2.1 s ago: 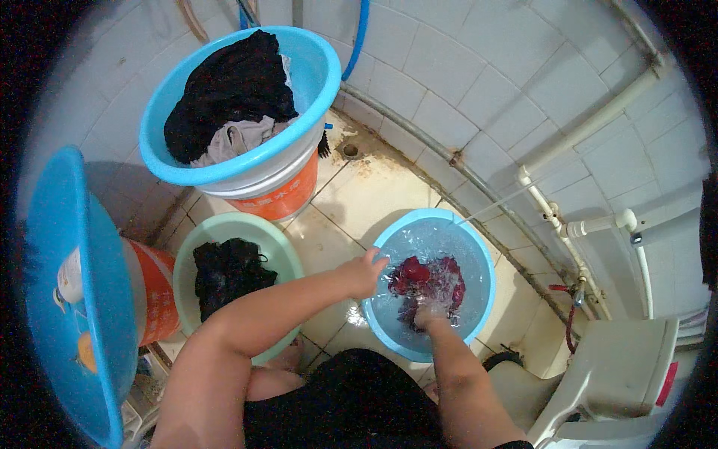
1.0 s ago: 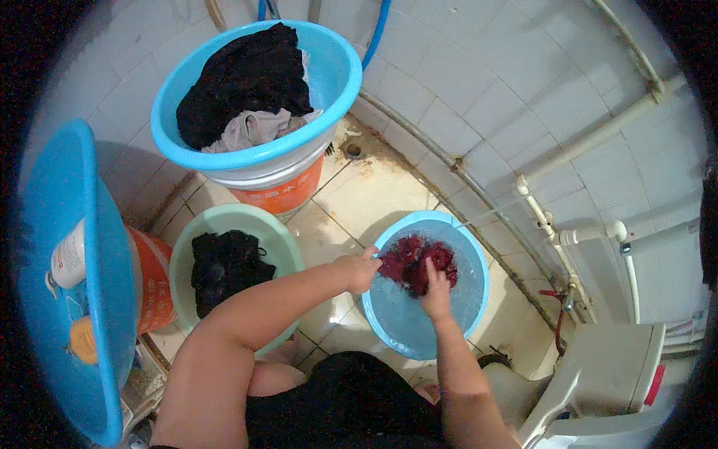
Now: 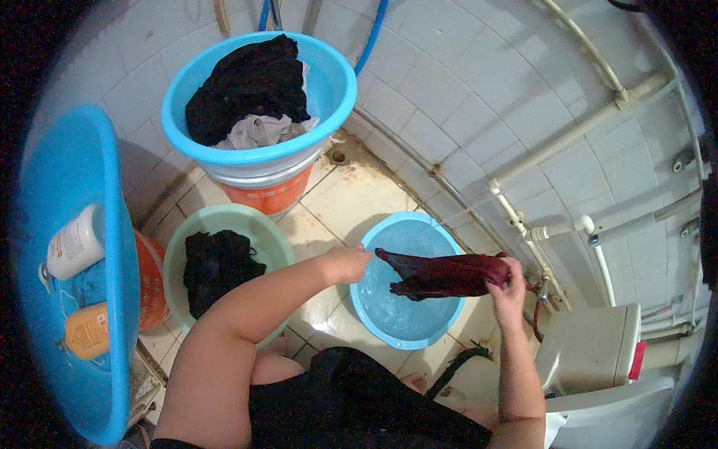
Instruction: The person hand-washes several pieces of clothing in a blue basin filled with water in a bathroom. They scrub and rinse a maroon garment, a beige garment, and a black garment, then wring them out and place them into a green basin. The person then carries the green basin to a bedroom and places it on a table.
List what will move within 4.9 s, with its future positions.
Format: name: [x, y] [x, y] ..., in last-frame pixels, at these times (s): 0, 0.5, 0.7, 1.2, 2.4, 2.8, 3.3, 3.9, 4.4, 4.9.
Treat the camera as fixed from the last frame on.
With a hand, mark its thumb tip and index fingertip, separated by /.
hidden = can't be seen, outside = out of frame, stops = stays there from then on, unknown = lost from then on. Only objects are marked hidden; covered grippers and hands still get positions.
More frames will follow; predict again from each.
maroon garment: [447, 276] [395, 274] [397, 285] [464, 281] [452, 286] [437, 254] [457, 268] [453, 294] [446, 284] [415, 272]
left hand: [357, 269]/[366, 259] [353, 271]/[366, 250] [351, 272]/[365, 252] [424, 287]/[431, 245] [458, 234]/[459, 222] [425, 208]/[425, 201] [441, 240]/[448, 243] [465, 272]/[471, 265] [452, 269]/[453, 260] [404, 250]/[401, 240]
right hand: [488, 283]/[498, 262] [400, 301]/[393, 283] [405, 309]/[402, 302] [496, 301]/[497, 269] [507, 272]/[495, 253] [462, 313]/[454, 279] [497, 282]/[486, 259] [475, 278]/[460, 261] [467, 271]/[441, 259] [430, 295]/[440, 266]

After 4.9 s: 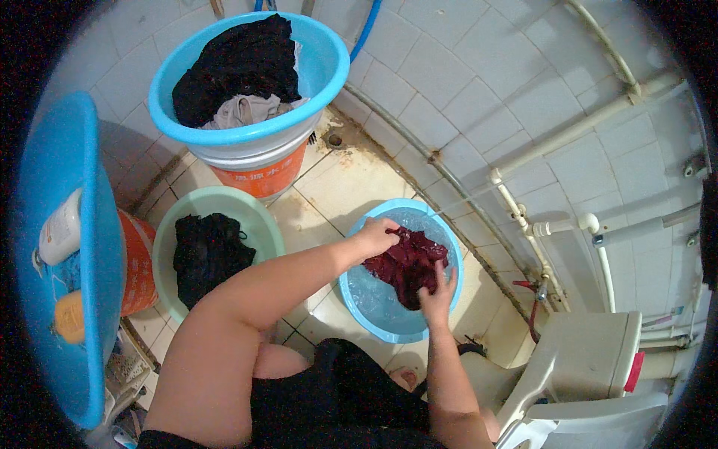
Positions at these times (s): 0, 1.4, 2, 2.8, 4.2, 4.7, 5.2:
maroon garment: [408, 263] [478, 269] [459, 270] [459, 260] [260, 254] [237, 244] [237, 244]
left hand: [397, 239]/[395, 228] [433, 251]/[440, 223] [462, 262]/[466, 230] [465, 278]/[472, 274] [259, 269]/[263, 244] [341, 342]/[349, 303] [390, 288]/[386, 271]
right hand: [423, 287]/[435, 258] [532, 315]/[551, 282] [452, 286]/[471, 258] [518, 273]/[486, 241] [356, 365]/[368, 355] [413, 316]/[401, 302] [406, 298]/[379, 285]

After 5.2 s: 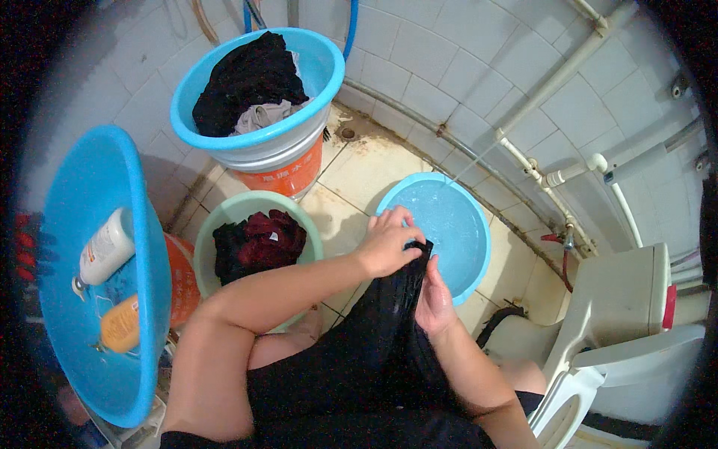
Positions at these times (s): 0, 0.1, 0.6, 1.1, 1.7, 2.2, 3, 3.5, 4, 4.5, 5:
gray garment: [265, 117] [265, 117] [265, 117] [297, 107] outside [445, 206] [415, 228] [437, 240] [422, 243] [424, 225] [421, 235]
left hand: [420, 250]/[414, 236] [421, 238]/[415, 230] [408, 250]/[407, 241] [287, 106]/[288, 99] outside [454, 167]/[453, 167] [416, 203]/[424, 222] [438, 217]/[441, 225] [416, 230]/[412, 236] [427, 207]/[433, 218] [417, 223]/[405, 229]
right hand: [435, 255]/[408, 249] [429, 252]/[409, 251] [439, 251]/[429, 268] [417, 305]/[410, 295] [418, 286]/[422, 273] [476, 219]/[472, 214] [422, 234]/[423, 227] [451, 217]/[452, 223] [430, 249]/[435, 235] [416, 223]/[427, 222] [424, 245]/[429, 237]

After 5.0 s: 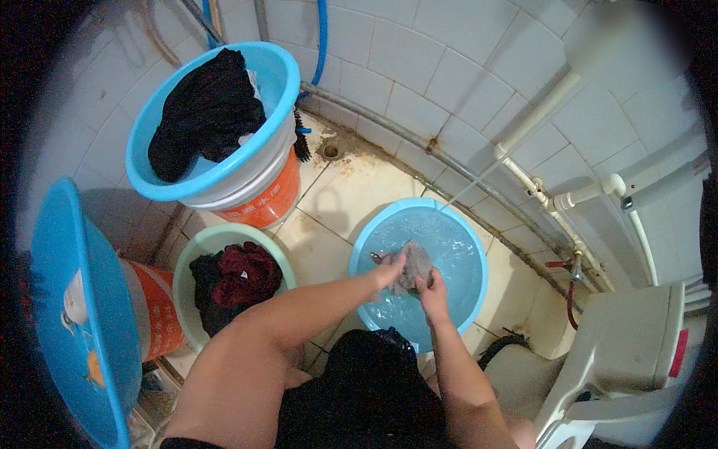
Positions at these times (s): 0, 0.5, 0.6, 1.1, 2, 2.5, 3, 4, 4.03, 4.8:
gray garment: [411, 267] [408, 267] [406, 272] [408, 292] hidden [654, 346] [453, 268] hidden hidden [197, 357]
black garment: [208, 112] [208, 112] [208, 112] [208, 112] [208, 112] [208, 112] [208, 112] [208, 112] [208, 112] [181, 110]
left hand: [405, 256]/[394, 260] [408, 227]/[426, 237] [406, 227]/[421, 237] [402, 216]/[411, 221] [608, 91]/[582, 94] [506, 175]/[507, 179] [457, 250]/[444, 231] [245, 119]/[244, 112] [237, 115]/[235, 104] [255, 122]/[257, 114]
right hand: [413, 280]/[420, 269] [423, 259]/[419, 242] [420, 259]/[411, 247] [613, 113]/[603, 93] unknown

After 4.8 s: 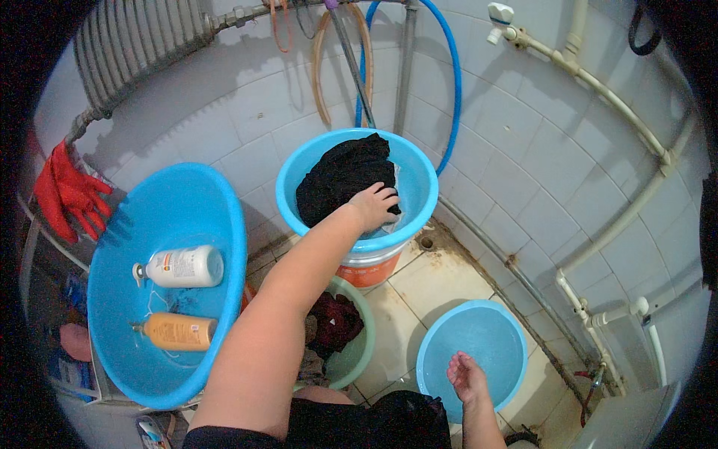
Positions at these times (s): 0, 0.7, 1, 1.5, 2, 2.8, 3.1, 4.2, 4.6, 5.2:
beige garment: hidden [384, 172] [605, 166] [611, 293] [530, 358] [476, 365] [471, 341] [462, 370] [472, 350] [497, 345]
black garment: [344, 177] [354, 182] [358, 184] [364, 187] stops
left hand: [397, 211]/[399, 205] [397, 50]/[402, 56] outside [501, 164]/[502, 167] [495, 352]/[498, 339] [473, 335]/[461, 336] [480, 319]/[482, 334] [461, 356]/[453, 344] [479, 325]/[486, 345] [492, 318]/[503, 338]
right hand: [464, 357]/[461, 353] [473, 322]/[464, 316] [448, 247]/[460, 233] [642, 266]/[627, 235] [559, 333]/[549, 329] [480, 360]/[487, 353] [457, 351]/[473, 347] [464, 373]/[471, 363] [459, 359]/[477, 348] [486, 355]/[513, 336]

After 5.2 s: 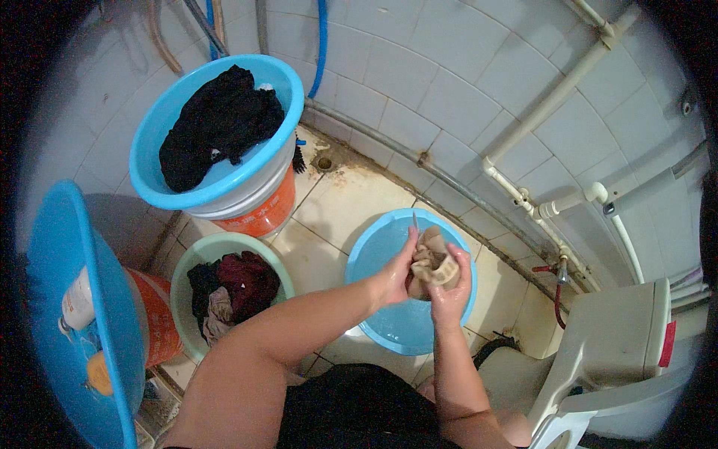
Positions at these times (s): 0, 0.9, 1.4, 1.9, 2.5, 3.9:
beige garment: [431, 264] [416, 283] [414, 297] [407, 261] [382, 281] [271, 342]
left hand: [416, 229]/[438, 250] [395, 268]/[388, 253] [408, 278]/[400, 274] [418, 221]/[425, 236] [401, 236]/[390, 246] [190, 97]/[195, 104]
right hand: [423, 275]/[449, 247] [411, 299]/[436, 266] [419, 287]/[425, 277] [401, 278]/[414, 270] [408, 288]/[404, 263] [487, 294]/[483, 281]

